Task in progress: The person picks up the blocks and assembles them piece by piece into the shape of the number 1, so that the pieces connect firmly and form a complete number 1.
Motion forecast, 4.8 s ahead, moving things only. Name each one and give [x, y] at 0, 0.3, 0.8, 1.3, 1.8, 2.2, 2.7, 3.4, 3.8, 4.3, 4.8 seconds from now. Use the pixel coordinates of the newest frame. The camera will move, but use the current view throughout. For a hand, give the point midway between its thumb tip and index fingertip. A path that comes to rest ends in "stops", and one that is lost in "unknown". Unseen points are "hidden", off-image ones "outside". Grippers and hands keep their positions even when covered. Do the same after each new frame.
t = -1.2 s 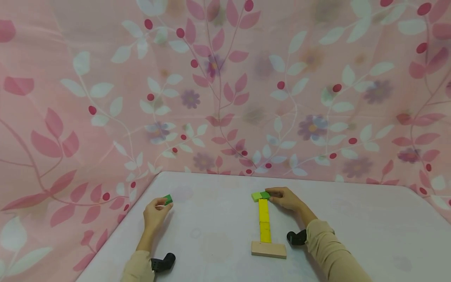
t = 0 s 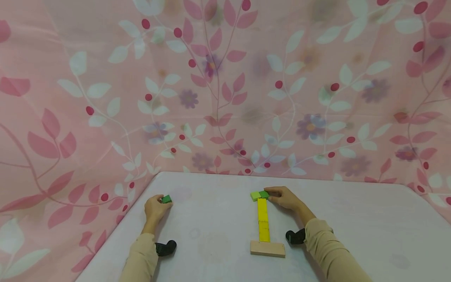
dark green cube block: [166, 200] [168, 200] [173, 202] [179, 202] [184, 202] [189, 201] [197, 199] [207, 199] [211, 199] [217, 199] [223, 198]
left hand: [164, 201] [163, 202] [169, 205] [175, 205] [181, 204] [186, 203] [194, 202] [204, 201] [209, 202] [214, 202] [220, 201]

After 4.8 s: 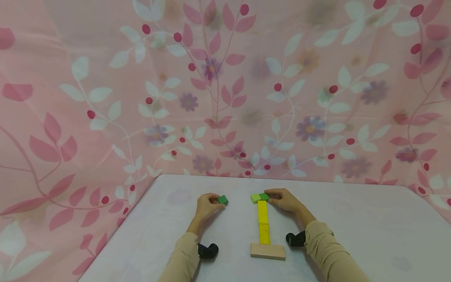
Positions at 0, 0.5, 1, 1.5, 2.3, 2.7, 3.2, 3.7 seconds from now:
dark green cube block: [223, 201] [228, 200] [236, 201] [242, 201] [247, 201] [248, 201] [249, 200] hidden
left hand: [220, 203] [226, 203] [233, 204] [242, 203] [245, 203] stops

